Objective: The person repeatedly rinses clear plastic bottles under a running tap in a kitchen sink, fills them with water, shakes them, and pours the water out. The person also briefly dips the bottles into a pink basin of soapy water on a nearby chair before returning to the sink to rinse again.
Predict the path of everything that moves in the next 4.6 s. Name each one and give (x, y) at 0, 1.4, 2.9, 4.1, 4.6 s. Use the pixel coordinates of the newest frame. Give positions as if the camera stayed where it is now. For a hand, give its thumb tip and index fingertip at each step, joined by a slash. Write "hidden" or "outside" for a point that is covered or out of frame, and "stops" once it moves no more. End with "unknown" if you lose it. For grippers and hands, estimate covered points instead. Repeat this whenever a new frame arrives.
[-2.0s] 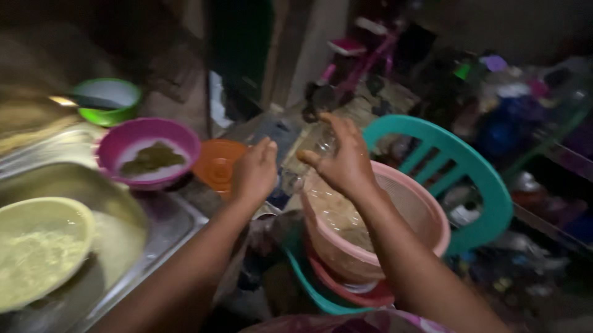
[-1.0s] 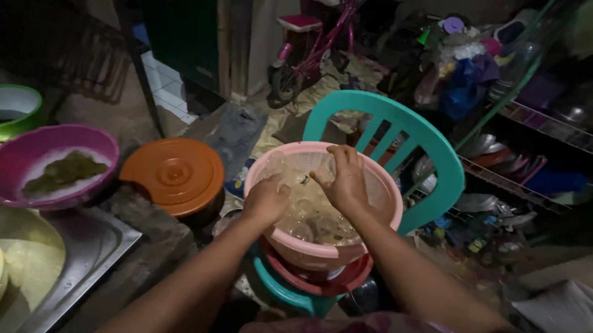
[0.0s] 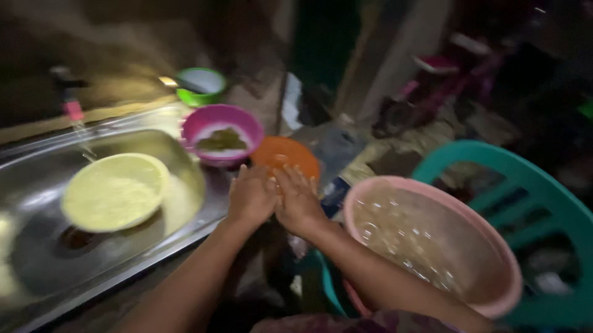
clear plastic bottle with small dark label: hidden hidden (105, 145) (134, 146) (119, 145)
left hand: (273, 181)/(271, 174) outside (102, 147)/(112, 156) (123, 135)/(148, 143) (106, 138)/(119, 142)
right hand: (279, 199)/(278, 170) outside (126, 138)/(137, 137) (139, 151)/(135, 124) (129, 145)/(142, 129)

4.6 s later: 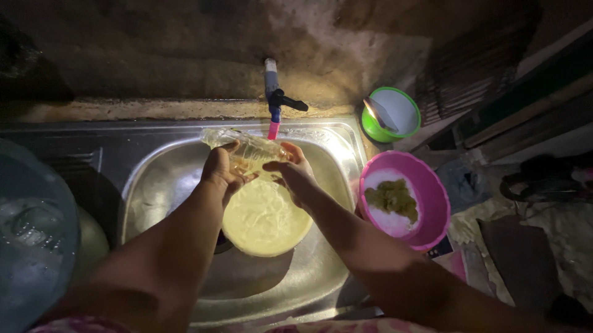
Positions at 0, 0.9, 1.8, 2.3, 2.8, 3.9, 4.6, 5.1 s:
clear plastic bottle with small dark label: (249, 154) (272, 186) (265, 183) stops
left hand: (237, 140)/(245, 142) (276, 169)/(260, 147) stops
right hand: (265, 168)/(280, 144) (288, 213)/(282, 204) (277, 214)/(273, 201) (273, 215)/(268, 204) stops

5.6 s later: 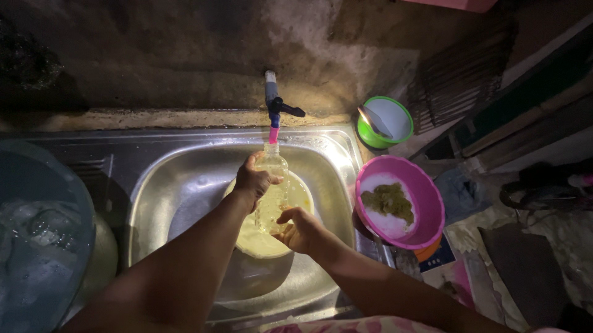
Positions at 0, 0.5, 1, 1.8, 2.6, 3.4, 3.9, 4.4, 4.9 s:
clear plastic bottle with small dark label: (271, 191) (271, 191) (272, 192) (277, 203) (264, 205) (231, 223) (260, 212) (240, 210) (244, 198)
left hand: (281, 180)/(263, 153) (282, 180)/(264, 153) (282, 181)/(264, 153) (272, 175)/(254, 162) (227, 171)/(229, 168) (198, 219)/(222, 210) (218, 169)/(224, 169) (199, 207)/(211, 205) (210, 164)/(197, 167)
right hand: (279, 219)/(275, 212) (279, 219)/(273, 211) (280, 220)/(273, 211) (302, 213)/(292, 209) (304, 190)/(299, 190) (256, 201)/(275, 170) (304, 200)/(278, 203) (274, 183)/(279, 164) (283, 185)/(272, 189)

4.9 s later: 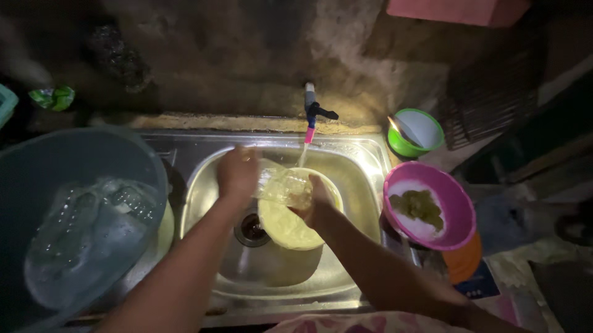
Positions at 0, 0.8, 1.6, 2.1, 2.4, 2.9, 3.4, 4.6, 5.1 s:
clear plastic bottle with small dark label: (279, 184) (286, 195) (281, 198) (275, 188) (272, 179) (286, 188) (280, 191) (250, 166) (244, 174)
left hand: (255, 151)/(244, 154) (270, 162)/(262, 168) (249, 176)/(249, 185) (236, 185)/(248, 195) (240, 176)/(249, 179) (242, 166)/(246, 171) (234, 177)/(244, 184) (238, 113)/(233, 108) (187, 173)/(197, 172)
right hand: (312, 176)/(303, 181) (309, 188)/(293, 193) (309, 182)/(305, 187) (301, 157)/(303, 152) (306, 149)/(308, 141) (327, 168)/(320, 174) (323, 163)/(315, 171) (286, 171)/(258, 185) (268, 158)/(282, 141)

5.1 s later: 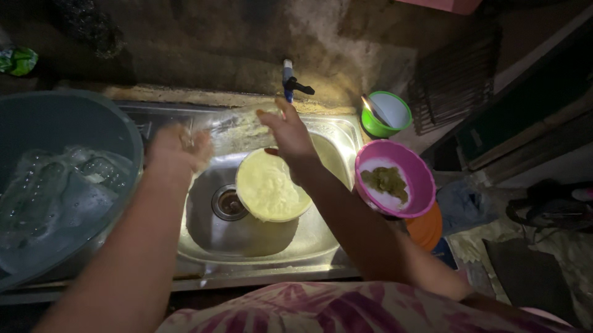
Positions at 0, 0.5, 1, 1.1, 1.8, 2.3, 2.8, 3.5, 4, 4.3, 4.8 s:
clear plastic bottle with small dark label: (236, 131) (240, 135) (241, 134) (240, 137) (250, 127) (225, 215) (223, 217) (265, 170) (278, 153) (269, 133) (271, 128)
left hand: (180, 129)/(190, 130) (195, 82)/(190, 81) (194, 132)/(200, 131) (202, 141)/(218, 130) (272, 116)/(238, 80) (242, 166)/(236, 173) (251, 179)/(260, 194) (236, 140)/(244, 159) (264, 127)/(259, 136) (258, 112)/(254, 120) (256, 107)/(254, 117)
right hand: (260, 112)/(274, 100) (280, 130)/(268, 138) (273, 109)/(283, 113) (252, 108)/(280, 101) (265, 145)/(237, 150) (256, 169)/(246, 173) (252, 181)/(246, 186) (295, 168)/(294, 175) (302, 156)/(298, 160) (294, 137)/(294, 142) (293, 127)/(294, 132)

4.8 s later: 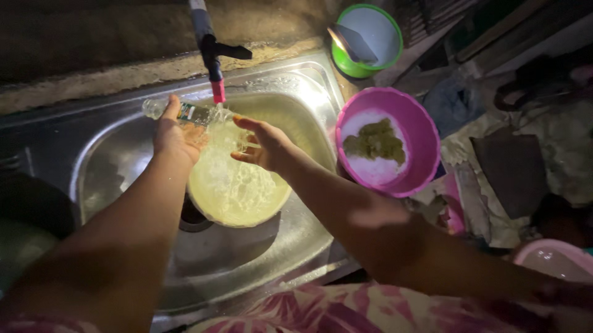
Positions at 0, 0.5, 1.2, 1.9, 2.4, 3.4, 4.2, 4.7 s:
clear plastic bottle with small dark label: (208, 124) (246, 145) (230, 169) (232, 173) (221, 182) (228, 260) (233, 289) (379, 251)
left hand: (172, 98)/(178, 108) (211, 100)/(237, 118) (219, 128)/(224, 125) (221, 134)/(225, 129) (190, 134)/(211, 146) (192, 225)/(224, 225) (165, 248)/(194, 242) (427, 240)/(335, 190)
right hand: (239, 120)/(243, 121) (264, 163)/(262, 160) (241, 207)/(241, 181) (242, 212)/(242, 185) (234, 204)/(245, 184) outside/(232, 245) outside/(274, 268) outside/(403, 242)

